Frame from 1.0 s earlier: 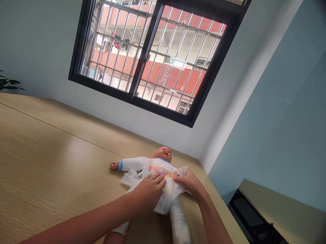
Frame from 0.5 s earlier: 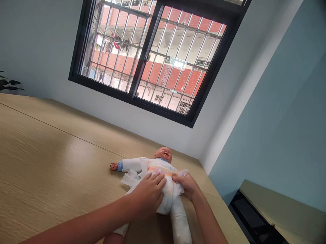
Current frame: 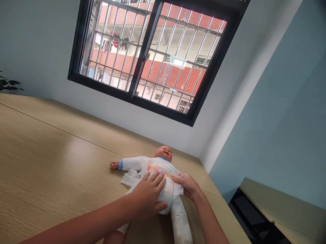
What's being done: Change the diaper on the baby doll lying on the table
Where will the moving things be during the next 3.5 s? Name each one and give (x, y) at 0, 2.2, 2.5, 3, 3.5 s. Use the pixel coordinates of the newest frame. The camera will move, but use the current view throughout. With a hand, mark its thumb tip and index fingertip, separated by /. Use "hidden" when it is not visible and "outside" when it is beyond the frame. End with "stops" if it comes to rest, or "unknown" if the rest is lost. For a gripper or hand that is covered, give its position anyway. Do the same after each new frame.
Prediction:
white diaper with orange print: (166, 189) (162, 193) (163, 194) (161, 192) (159, 191)
left hand: (167, 208)/(168, 181) (151, 220)/(169, 183) (157, 226)/(173, 185) (163, 195)/(163, 177) (156, 181)/(148, 177)

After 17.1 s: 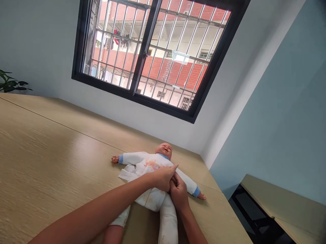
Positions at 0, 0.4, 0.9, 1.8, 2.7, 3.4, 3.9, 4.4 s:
left hand: (170, 190)/(179, 166) (134, 161)/(139, 160) unknown
right hand: (170, 178)/(166, 173) (172, 177)/(169, 176) (140, 174)/(138, 171) (136, 181)/(134, 172) (137, 178)/(139, 167) (141, 176)/(140, 170) (142, 178)/(140, 175) (137, 181)/(136, 169)

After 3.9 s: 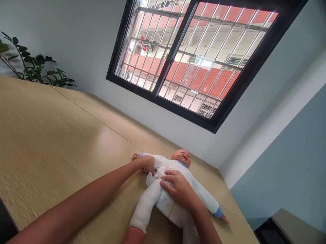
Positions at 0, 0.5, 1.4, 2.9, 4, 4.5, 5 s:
white diaper with orange print: (171, 199) (171, 201) (177, 198) (175, 199) (177, 202) (175, 202) (175, 198)
right hand: (162, 183)/(159, 179) (157, 185)/(156, 172) (181, 180)/(179, 181) (181, 181)/(181, 182) unknown

